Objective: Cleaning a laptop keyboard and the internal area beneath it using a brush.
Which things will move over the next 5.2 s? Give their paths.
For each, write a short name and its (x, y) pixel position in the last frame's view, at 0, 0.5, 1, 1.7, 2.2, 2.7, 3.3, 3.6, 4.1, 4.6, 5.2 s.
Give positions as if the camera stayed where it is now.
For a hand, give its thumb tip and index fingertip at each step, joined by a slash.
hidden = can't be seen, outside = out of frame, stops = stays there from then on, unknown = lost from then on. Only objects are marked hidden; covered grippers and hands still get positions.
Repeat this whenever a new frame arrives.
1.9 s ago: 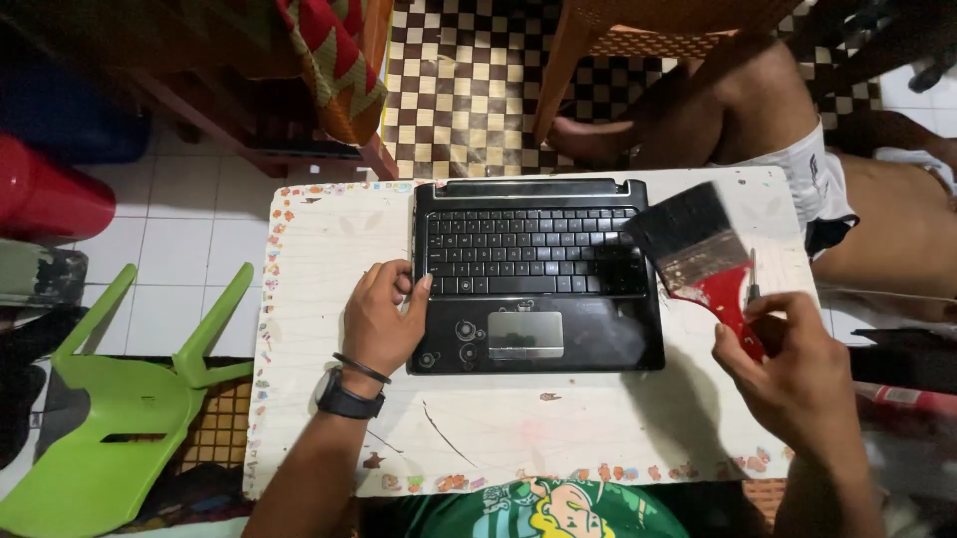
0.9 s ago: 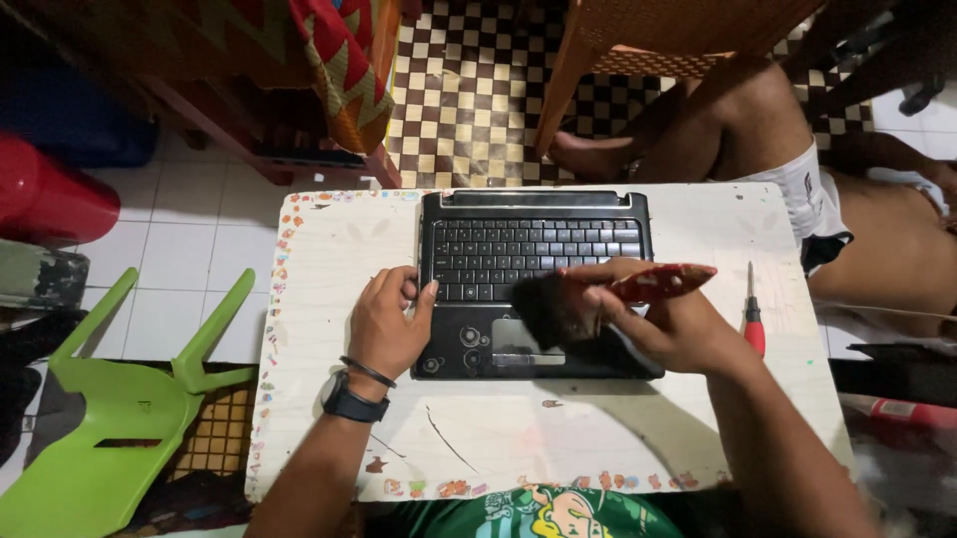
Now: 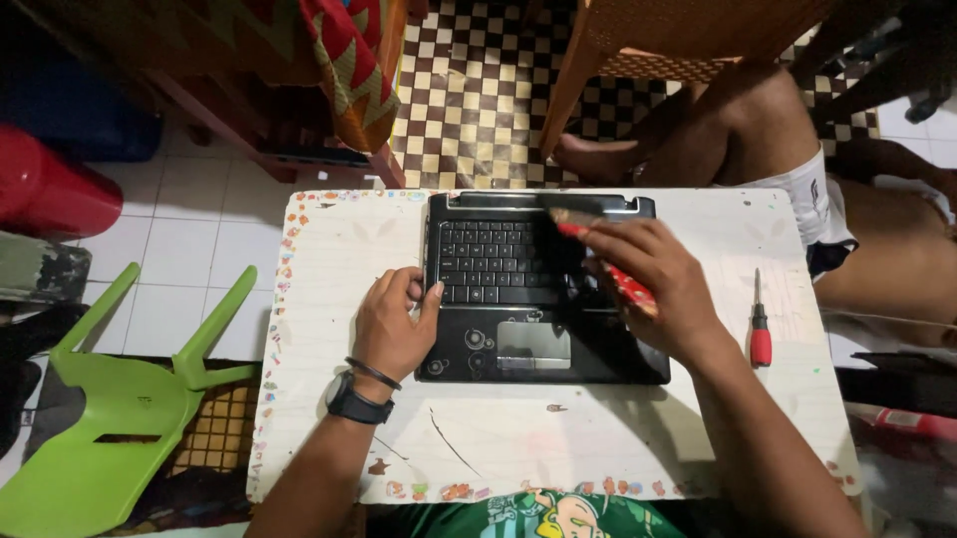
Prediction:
red-handled paintbrush: (583, 239) (533, 285) (490, 227) (463, 204) (678, 182) (671, 201) (656, 215) (655, 211) (653, 248) (632, 247) (590, 262)
right hand: (589, 271)/(579, 240) (546, 304)/(522, 282) (505, 246)/(486, 222) (463, 199)/(460, 202) (673, 167)/(669, 173) (667, 195)/(661, 203) (645, 223)/(642, 213) (663, 220)/(654, 211) (650, 266)/(648, 266) (628, 255)/(621, 251) (600, 276)/(599, 275)

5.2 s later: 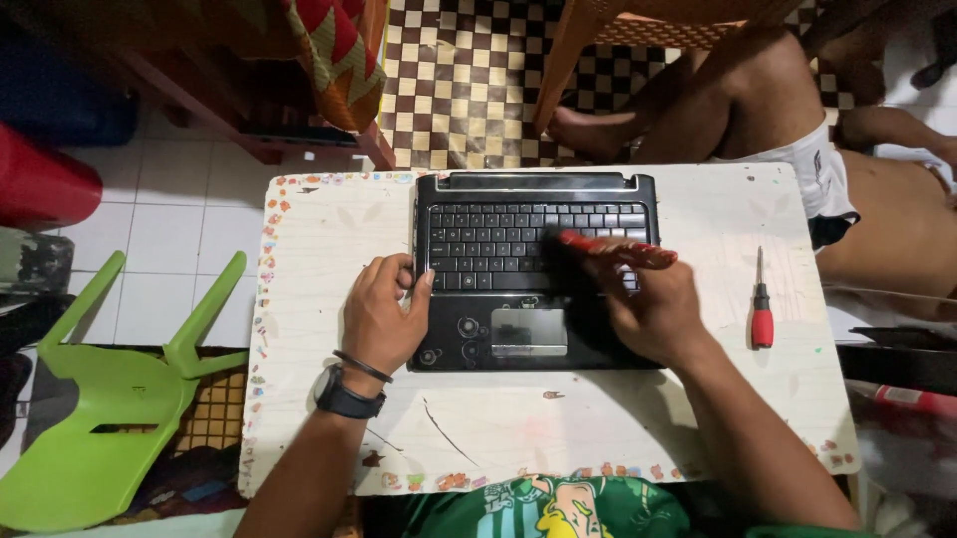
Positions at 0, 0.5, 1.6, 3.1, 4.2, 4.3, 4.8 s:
red-handled paintbrush: (586, 247) (569, 277) (593, 256) (719, 182) (685, 122) (699, 123) (666, 246)
right hand: (597, 261)/(596, 261) (584, 291)/(574, 283) (594, 275)/(583, 249) (709, 178)/(726, 179) (651, 141)/(672, 146) (666, 142)/(690, 149) (694, 286)/(687, 278)

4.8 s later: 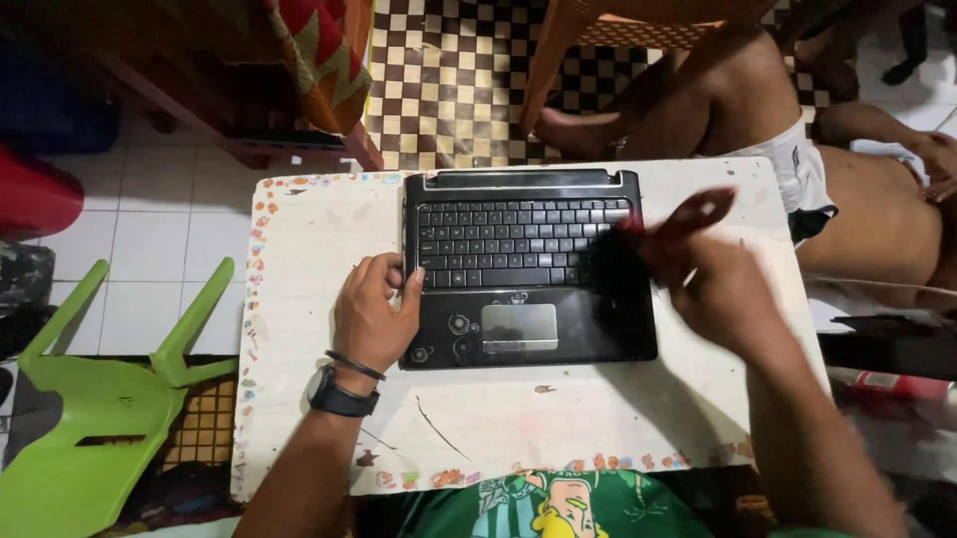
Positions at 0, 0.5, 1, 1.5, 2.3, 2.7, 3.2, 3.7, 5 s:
red-handled paintbrush: (652, 239) (609, 330) (561, 308) (506, 297) (454, 268) (415, 231) (404, 142) (436, 122) (564, 200)
left hand: (418, 275)/(404, 267) (418, 275)/(402, 265) (416, 274)/(402, 265) (416, 273)/(401, 267) (393, 271)/(401, 262) (389, 277)/(400, 266) (393, 274)/(398, 261) (391, 268)/(401, 260) (426, 270)/(401, 259)
right hand: (680, 277)/(673, 270) (595, 355)/(592, 341) (564, 319)/(560, 321) (507, 341)/(506, 301) (457, 298)/(462, 297) (433, 251)/(433, 250) (409, 172)/(413, 178) (406, 140)/(421, 161) (552, 224)/(573, 224)

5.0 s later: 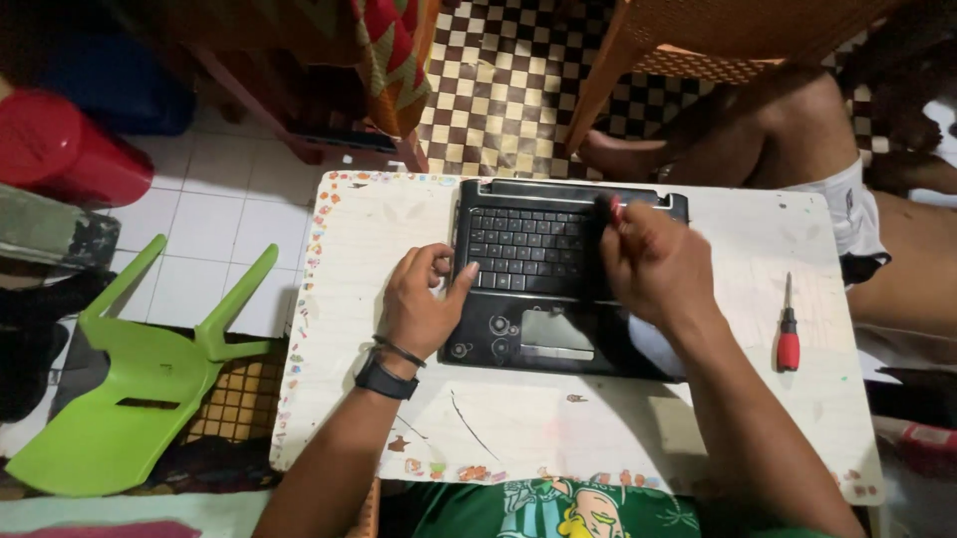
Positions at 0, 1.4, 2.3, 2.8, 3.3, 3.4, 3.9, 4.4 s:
red-handled paintbrush: (616, 215) (702, 292) (684, 191) (645, 164) (668, 196) (631, 240) (659, 196) (624, 211)
right hand: (602, 237)/(622, 239) (707, 307)/(691, 305) (681, 211)/(673, 194) (642, 224)/(638, 194) (682, 231)/(683, 227) (650, 278)/(653, 269) (649, 217)/(666, 228) (608, 231)/(624, 239)

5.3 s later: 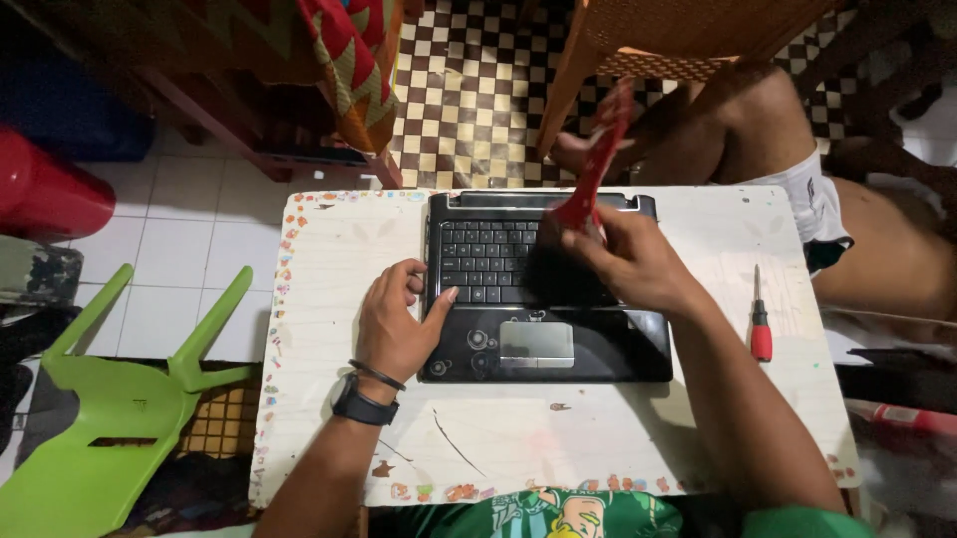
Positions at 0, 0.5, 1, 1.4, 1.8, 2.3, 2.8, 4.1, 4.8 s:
red-handled paintbrush: (579, 206) (532, 215) (463, 218) (488, 245) (621, 237) (655, 238) (664, 226) (517, 237) (468, 286)
left hand: (452, 295)/(422, 273) (453, 296)/(421, 273) (450, 296)/(422, 271) (439, 296)/(424, 272) (440, 295)/(422, 273) (439, 294)/(423, 271) (439, 294)/(423, 270) (440, 295)/(422, 273) (412, 282)/(423, 267)
right hand: (557, 237)/(571, 240) (542, 251)/(542, 243) (486, 226)/(482, 226) (495, 264)/(498, 266) (620, 266)/(633, 272) (651, 261)/(648, 258) (669, 243)/(674, 256) (550, 278)/(551, 273) (482, 306)/(492, 304)

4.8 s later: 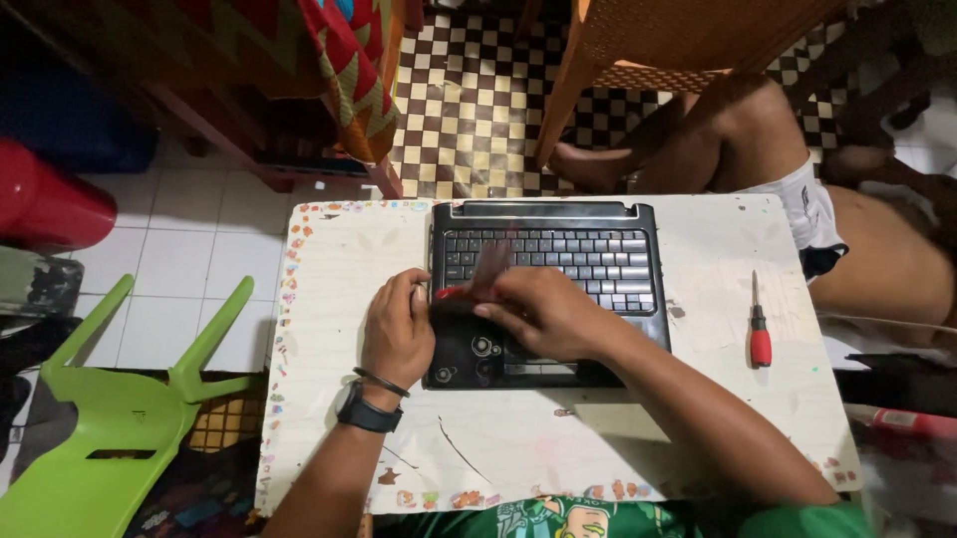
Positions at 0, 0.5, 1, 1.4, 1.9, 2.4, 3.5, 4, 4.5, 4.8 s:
red-handled paintbrush: (473, 293) (673, 219) (672, 226) (595, 289) (609, 261) (621, 237) (511, 239) (462, 222) (438, 282) (451, 258)
left hand: (416, 290)/(428, 275) (428, 292)/(428, 278) (426, 291)/(428, 279) (425, 293)/(427, 280) (426, 292)/(427, 280) (425, 293)/(427, 279) (426, 294)/(428, 279) (424, 291)/(425, 275) (407, 309)/(409, 271) (405, 296)/(411, 270)
right hand: (486, 313)/(496, 311) (686, 248)/(687, 249) (670, 251)/(674, 250) (588, 313)/(591, 306) (623, 292)/(620, 290) (634, 254)/(633, 258) (527, 259)/(521, 248) (489, 232)/(478, 222) (472, 294)/(449, 292) (487, 267)/(467, 254)

